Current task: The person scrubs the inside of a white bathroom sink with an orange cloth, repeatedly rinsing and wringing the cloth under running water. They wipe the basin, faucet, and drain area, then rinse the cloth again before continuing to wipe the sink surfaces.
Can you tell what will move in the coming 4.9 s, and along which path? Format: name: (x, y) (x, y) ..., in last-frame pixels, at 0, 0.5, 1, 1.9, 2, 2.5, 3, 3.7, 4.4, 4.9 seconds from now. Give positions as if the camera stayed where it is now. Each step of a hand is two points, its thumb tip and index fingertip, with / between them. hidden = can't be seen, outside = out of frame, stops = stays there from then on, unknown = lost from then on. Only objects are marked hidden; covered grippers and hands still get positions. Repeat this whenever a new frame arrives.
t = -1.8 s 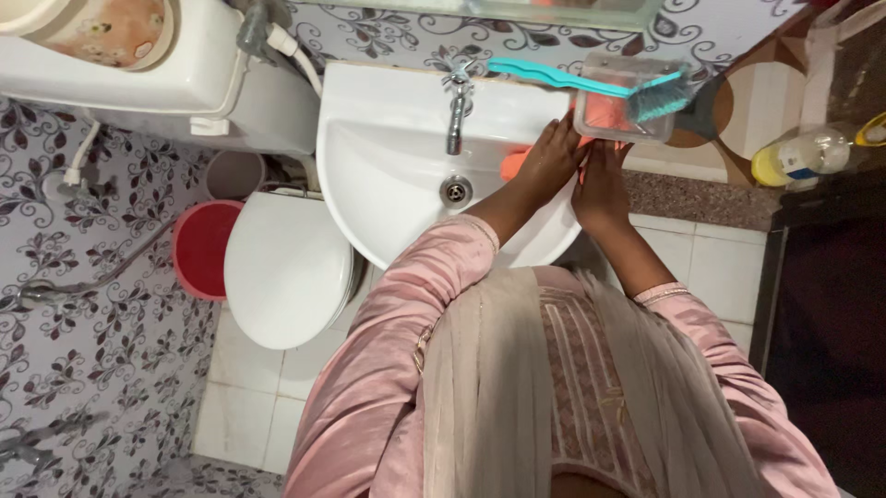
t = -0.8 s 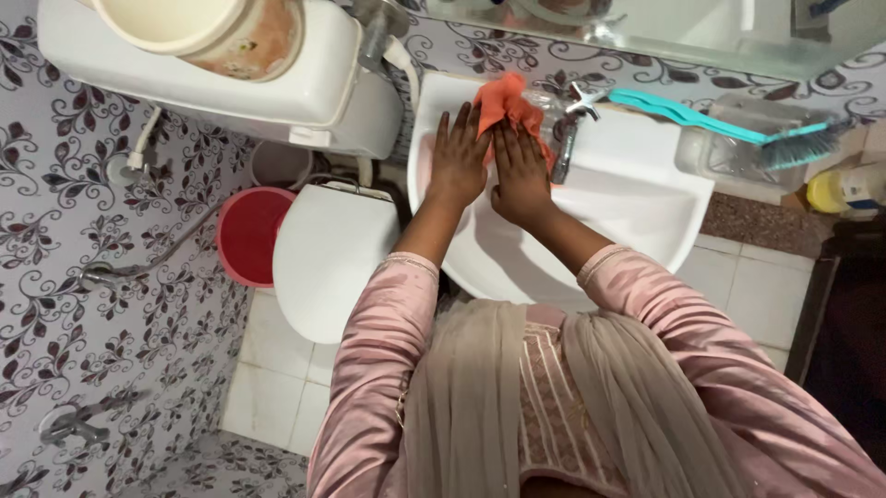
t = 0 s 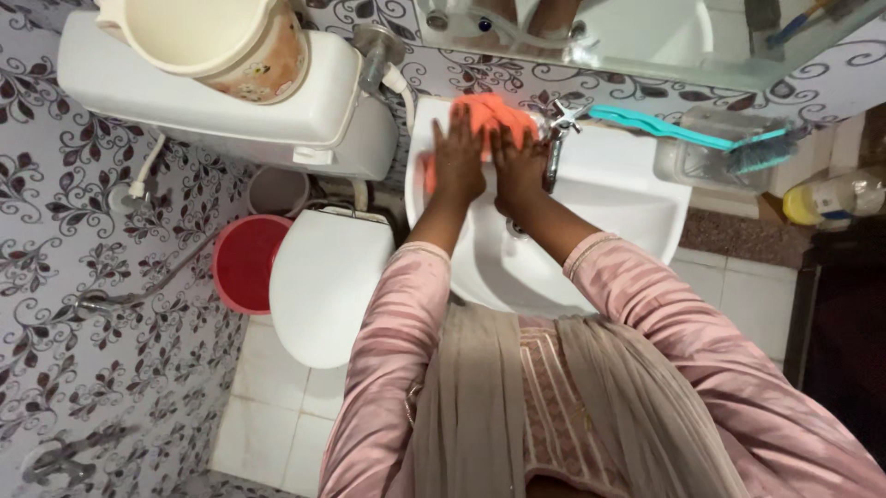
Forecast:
orange cloth: (485, 127) (481, 140) (427, 143) (428, 269) (444, 303) (599, 354) (607, 375) (685, 286) (574, 362) (529, 327)
left hand: (473, 167)/(480, 124) (496, 166)/(503, 133) (432, 171)/(420, 136) (428, 291)/(422, 283) (467, 338)/(446, 323) (608, 394)/(586, 363) (588, 380)/(608, 366) (694, 320)/(698, 291) (590, 385)/(588, 360) (523, 330)/(520, 298)
right hand: (505, 195)/(499, 133) (501, 201)/(496, 152) (456, 224)/(426, 156) (445, 331)/(419, 301) (470, 357)/(449, 340) (612, 371)/(601, 352) (642, 394)/(657, 354) (680, 321)/(712, 291) (599, 392)/(582, 356) (552, 392)/(545, 340)

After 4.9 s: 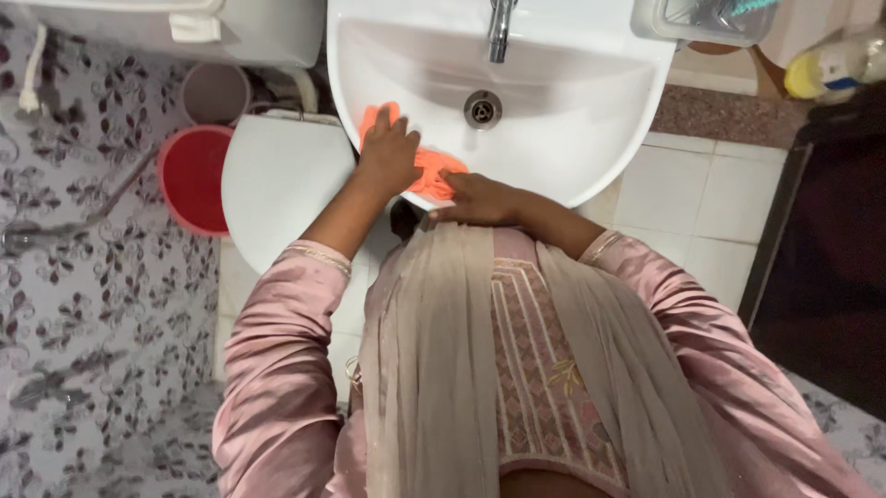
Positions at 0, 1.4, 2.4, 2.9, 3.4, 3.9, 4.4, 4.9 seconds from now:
orange cloth: (419, 163) (488, 182) (588, 67) (505, 135) (378, 167) (502, 152) (499, 152) (424, 157)
left hand: (419, 170)/(416, 138) (498, 192)/(477, 183) (603, 79)/(602, 67) (502, 155)/(504, 132) (383, 178)/(395, 159) (504, 168)/(498, 157) (488, 172)/(486, 162) (431, 169)/(429, 152)
right hand: (434, 219)/(439, 177) (503, 211)/(506, 180) (627, 155)/(664, 140) (520, 147)/(513, 100) (422, 188)/(405, 153) (523, 153)/(516, 145) (512, 164)/(509, 146) (458, 179)/(444, 152)

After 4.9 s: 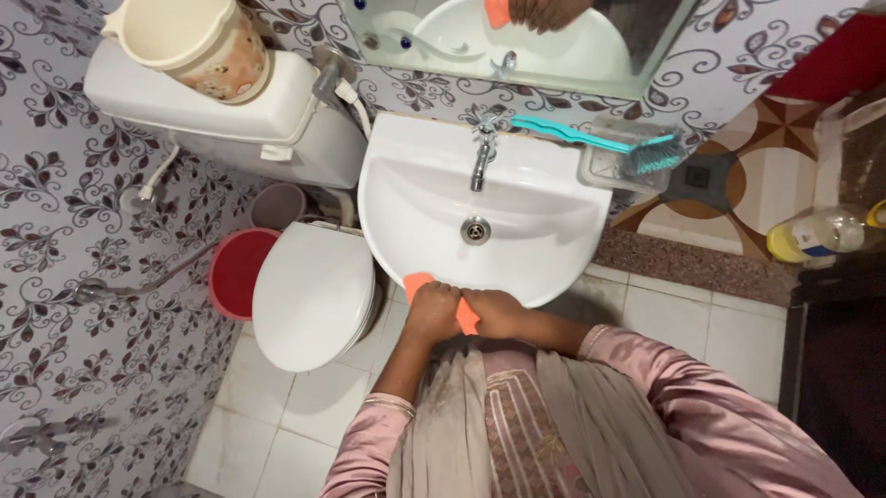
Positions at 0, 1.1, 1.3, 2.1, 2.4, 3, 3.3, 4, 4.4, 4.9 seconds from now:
orange cloth: (450, 304) (502, 284) (509, 278) (493, 285) (519, 284) (430, 283) (365, 256) (397, 247) (527, 268) (535, 269)
left hand: (455, 315)/(454, 300) (501, 301)/(494, 289) (518, 294)/(508, 288) (517, 280)/(515, 282) (521, 296)/(520, 297) (444, 306)/(439, 282) (386, 274)/(379, 250) (413, 273)/(411, 251) (546, 285)/(539, 261) (531, 275)/(531, 273)
right hand: (478, 327)/(468, 301) (518, 287)/(515, 271) (525, 286)/(522, 256) (527, 283)/(531, 271) (532, 282)/(537, 274) (460, 314)/(438, 265) (395, 293)/(382, 244) (428, 288)/(420, 236) (534, 270)/(535, 256) (544, 284)/(529, 261)

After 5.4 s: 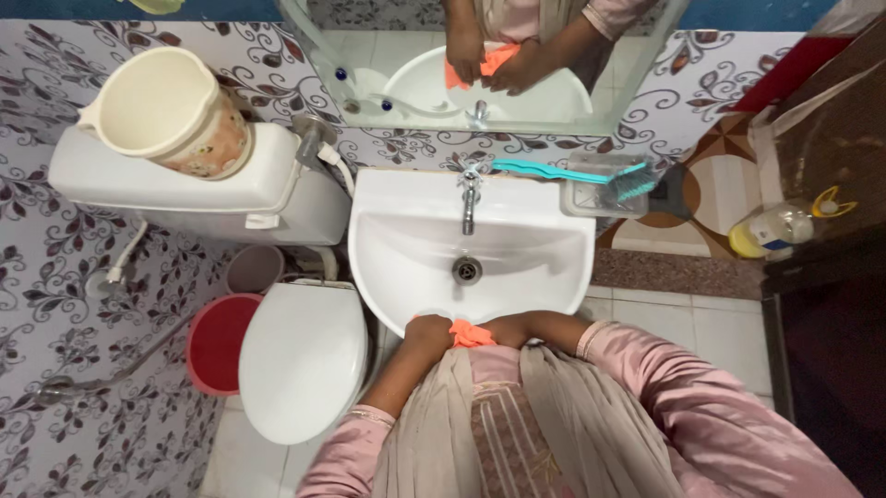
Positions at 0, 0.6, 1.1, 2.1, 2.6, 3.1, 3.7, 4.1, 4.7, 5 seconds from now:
orange cloth: (467, 333) (453, 336) (451, 332) (502, 308) (487, 315) (466, 320) (490, 310) (483, 325) (466, 290) (473, 283)
left hand: (453, 336)/(446, 334) (436, 352)/(440, 343) (451, 331)/(441, 336) (504, 308)/(504, 311) (499, 318)/(484, 333) (479, 329)/(465, 329) (499, 321)/(487, 325) (477, 332)/(469, 328) (486, 296)/(476, 300) (502, 297)/(492, 272)
right hand: (484, 367)/(459, 352) (493, 354)/(474, 339) (454, 364)/(472, 362) (495, 327)/(499, 311) (502, 340)/(525, 336) (484, 348)/(497, 345) (515, 317)/(510, 305) (487, 318)/(467, 315) (484, 309)/(475, 291) (506, 307)/(501, 289)

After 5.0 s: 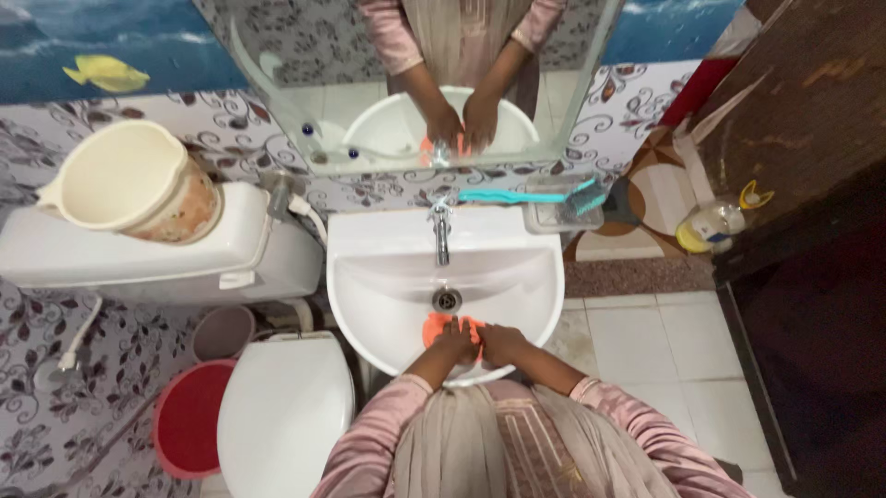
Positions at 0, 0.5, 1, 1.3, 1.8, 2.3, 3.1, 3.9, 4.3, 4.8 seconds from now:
orange cloth: (451, 333) (450, 355) (440, 357) (456, 390) (437, 368) (512, 348) (377, 386) (331, 329) (428, 380) (537, 313)
left hand: (481, 345)/(468, 319) (458, 366)/(452, 358) (451, 368)/(438, 372) (461, 394)/(448, 398) (444, 378)/(430, 380) (511, 360)/(506, 368) (396, 398)/(381, 392) (341, 351)/(337, 340) (436, 363)/(426, 376) (537, 316)/(534, 316)
right hand: (487, 356)/(480, 337) (479, 366)/(469, 347) (466, 371)/(449, 334) (464, 401)/(435, 386) (452, 386)/(438, 372) (514, 361)/(510, 353) (398, 424)/(392, 378) (338, 401)/(351, 355) (441, 403)/(427, 384) (549, 330)/(541, 315)

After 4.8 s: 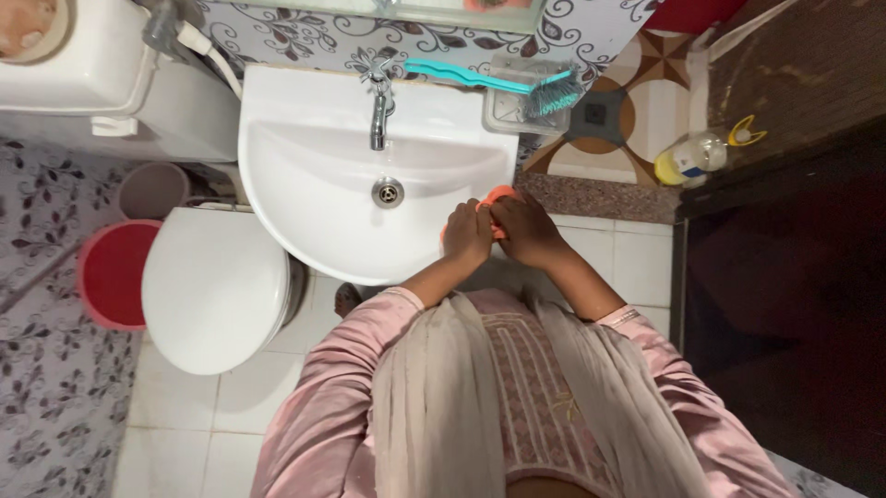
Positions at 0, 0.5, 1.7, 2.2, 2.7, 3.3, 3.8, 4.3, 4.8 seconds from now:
orange cloth: (486, 212) (374, 261) (476, 177) (380, 251) (371, 239) (427, 222) (446, 212) (304, 223) (242, 123)
left hand: (487, 214)/(485, 214) (381, 255)/(371, 259) (492, 192)/(488, 179) (384, 265)/(374, 266) (374, 264)/(369, 253) (434, 232)/(427, 233) (455, 226)/(446, 222) (335, 241)/(320, 217) (289, 126)/(256, 91)
right hand: (493, 231)/(488, 215) (384, 286)/(377, 277) (487, 185)/(477, 164) (399, 268)/(389, 249) (384, 259)/(384, 239) (440, 230)/(445, 226) (459, 219)/(459, 216) (339, 266)/(341, 231) (274, 143)/(273, 117)

